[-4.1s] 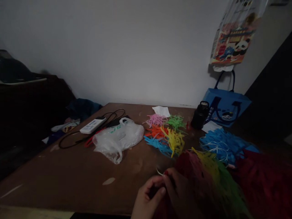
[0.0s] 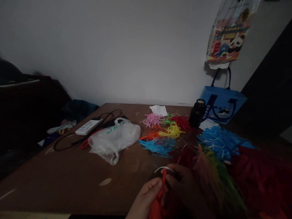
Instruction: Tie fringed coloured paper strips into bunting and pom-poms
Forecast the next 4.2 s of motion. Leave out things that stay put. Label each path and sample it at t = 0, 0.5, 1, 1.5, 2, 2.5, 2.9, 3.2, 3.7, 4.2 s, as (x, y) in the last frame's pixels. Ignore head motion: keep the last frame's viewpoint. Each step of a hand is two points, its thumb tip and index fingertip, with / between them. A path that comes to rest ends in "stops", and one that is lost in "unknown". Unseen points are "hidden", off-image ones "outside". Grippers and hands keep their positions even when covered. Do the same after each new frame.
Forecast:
white ribbon string: (164, 168) (164, 171) (172, 167) (165, 182) (166, 179) (154, 171) (147, 161) (148, 157) (156, 160) (161, 162)
orange fringed paper bunch: (158, 201) (160, 204) (157, 200) (154, 200) (154, 199) (160, 198) (175, 179) (169, 181) (156, 186) (111, 174)
left hand: (163, 179)/(165, 196) (165, 182)/(166, 205) (161, 182)/(161, 186) (158, 180)/(160, 185) (159, 181)/(161, 186) (159, 178)/(163, 173) (121, 159)/(123, 161) (122, 161)/(123, 163) (156, 167)/(158, 154) (123, 144)/(122, 149)
right hand: (166, 178)/(162, 176) (167, 186)/(167, 184) (171, 169)/(169, 176) (167, 184)/(161, 198) (168, 182)/(162, 195) (162, 178)/(160, 186) (180, 160)/(177, 165) (175, 161)/(171, 167) (161, 168)/(156, 162) (179, 155)/(175, 155)

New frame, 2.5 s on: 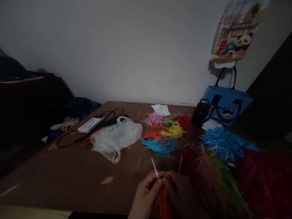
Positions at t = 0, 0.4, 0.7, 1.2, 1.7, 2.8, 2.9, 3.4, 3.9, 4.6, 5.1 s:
white ribbon string: (156, 170) (147, 160) (148, 156) (156, 159) (160, 161) (164, 164) (164, 163) (163, 180) (170, 175) stops
orange fringed paper bunch: (162, 200) (178, 180) (172, 182) (159, 187) (114, 173) (124, 159) (125, 157) (144, 198) (150, 197) (150, 188) (151, 187)
blue fringed paper bunch: (160, 145) (160, 145) (160, 145) (160, 145) (160, 145) (149, 142) (147, 142) (159, 187) (163, 194) stops
left hand: (162, 179)/(165, 174) (124, 158)/(125, 159) (124, 160)/(125, 162) (158, 167)/(160, 154) (125, 143)/(124, 148) unknown
right hand: (164, 179)/(162, 186) (182, 161)/(180, 166) (178, 162)/(174, 167) (163, 168)/(158, 162) (182, 156)/(177, 155) (178, 160)/(177, 163) (178, 163)/(175, 163) (160, 183)/(158, 190) (164, 177)/(159, 173) (164, 180)/(159, 178) (164, 180)/(160, 179)

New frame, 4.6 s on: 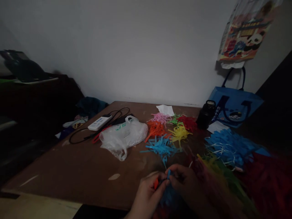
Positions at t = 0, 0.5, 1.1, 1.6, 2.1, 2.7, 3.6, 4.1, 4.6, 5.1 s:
white ribbon string: (176, 176) (176, 176) (174, 181) (175, 171) (175, 174) (162, 176) (172, 190) (165, 180) (179, 171) (171, 166)
orange fringed paper bunch: (156, 186) (157, 186) (152, 187) (157, 187) (158, 188) (146, 195) (158, 210) (158, 211) (154, 204) (150, 196)
blue fringed paper bunch: (169, 193) (169, 193) (165, 194) (170, 202) (171, 202) (164, 197) (171, 200) (172, 205) (170, 202) (167, 198)
left hand: (169, 179)/(168, 187) (168, 181)/(169, 188) (164, 180)/(164, 186) (169, 190)/(165, 196) (165, 181)/(167, 190) (158, 190)/(159, 195) (165, 204)/(168, 207) (165, 203)/(168, 207) unknown
right hand: (170, 179)/(165, 177) (169, 179)/(165, 178) (168, 181)/(166, 181) (179, 160)/(174, 157) (179, 170)/(174, 165) (174, 171)/(169, 174) (168, 173)/(167, 163) (164, 182)/(162, 188) (178, 160)/(176, 170) (184, 161)/(181, 163)

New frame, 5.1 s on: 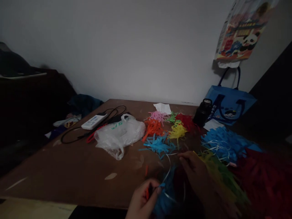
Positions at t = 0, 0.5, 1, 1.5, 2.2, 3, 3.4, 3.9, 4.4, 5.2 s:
white ribbon string: (169, 164) (169, 169) (161, 196) (165, 202) (171, 200) (164, 187) (163, 192) (160, 187) (167, 162) (152, 188)
orange fringed paper bunch: (148, 195) (145, 192) (142, 191) (145, 205) (147, 202) (144, 200) (141, 199) (144, 200) (147, 203) (148, 196)
blue fringed paper bunch: (165, 196) (164, 193) (161, 187) (161, 192) (161, 194) (161, 197) (161, 198) (161, 199) (169, 182) (169, 169)
left hand: (161, 188)/(158, 196) (157, 184)/(155, 188) (156, 183)/(156, 185) (158, 194)/(161, 190) (158, 184)/(158, 187) (156, 189)/(154, 190) (157, 192)/(155, 192) (159, 191)/(160, 184) (153, 179)/(152, 190) (159, 190)/(160, 184)
right hand: (181, 159)/(178, 161) (184, 187)/(183, 195) (165, 202)/(168, 214) (161, 190)/(166, 201) (171, 187)/(167, 187) (170, 192)/(170, 199) (167, 196)/(167, 202) (162, 192)/(161, 196) (170, 186)/(167, 174) (158, 195)/(157, 202)

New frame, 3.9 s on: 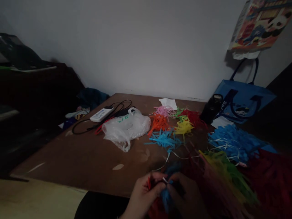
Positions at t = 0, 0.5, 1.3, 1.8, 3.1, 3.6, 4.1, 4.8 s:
white ribbon string: (166, 181) (173, 158) (158, 181) (161, 181) (190, 148) hidden hidden (183, 163)
orange fringed paper bunch: (151, 192) (153, 195) (154, 188) (162, 184) hidden hidden hidden (206, 166)
blue fringed paper bunch: (167, 192) (175, 177) (207, 157) stops
green fringed paper bunch: (178, 113) (178, 113) (178, 113) (178, 113) (178, 113) (182, 112) (189, 146) (175, 188)
left hand: (166, 185)/(166, 177) (159, 173)/(159, 183) (165, 183)/(166, 177) (164, 184)/(171, 175) (179, 125)/(180, 129) (181, 110)/(180, 108) (184, 149)/(179, 151) (179, 175)/(180, 178)
right hand: (168, 186)/(166, 189) (176, 180)/(173, 169) (164, 188)/(163, 194) (161, 183)/(158, 182) (183, 155)/(182, 146) unknown

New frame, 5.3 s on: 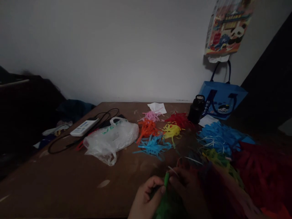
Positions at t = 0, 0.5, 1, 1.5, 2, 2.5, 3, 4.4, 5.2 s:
white ribbon string: (173, 170) (171, 173) (169, 174) (165, 178) (164, 178) (164, 183) (164, 182) (186, 153) (174, 161)
green fringed paper bunch: (165, 200) (163, 197) (163, 197) (162, 199) (161, 198) (159, 201) (159, 205) (187, 170) hidden
yellow fringed paper bunch: (172, 130) (172, 130) (172, 130) (172, 130) (172, 130) (172, 130) (172, 130) (177, 135) (165, 184)
left hand: (166, 186)/(164, 192) (162, 190)/(161, 195) (162, 193)/(163, 196) (166, 196)/(165, 199) (164, 198)/(164, 200) (160, 190)/(159, 192) (161, 184)/(163, 182) (174, 128)/(177, 129) (164, 177)/(167, 181)
right hand: (168, 178)/(165, 179) (168, 185)/(165, 182) (170, 187)/(167, 186) (166, 187)/(165, 189) (166, 188)/(164, 190) (168, 183)/(167, 195) (164, 183)/(162, 192) (190, 153)/(184, 158) (175, 169)/(172, 165)

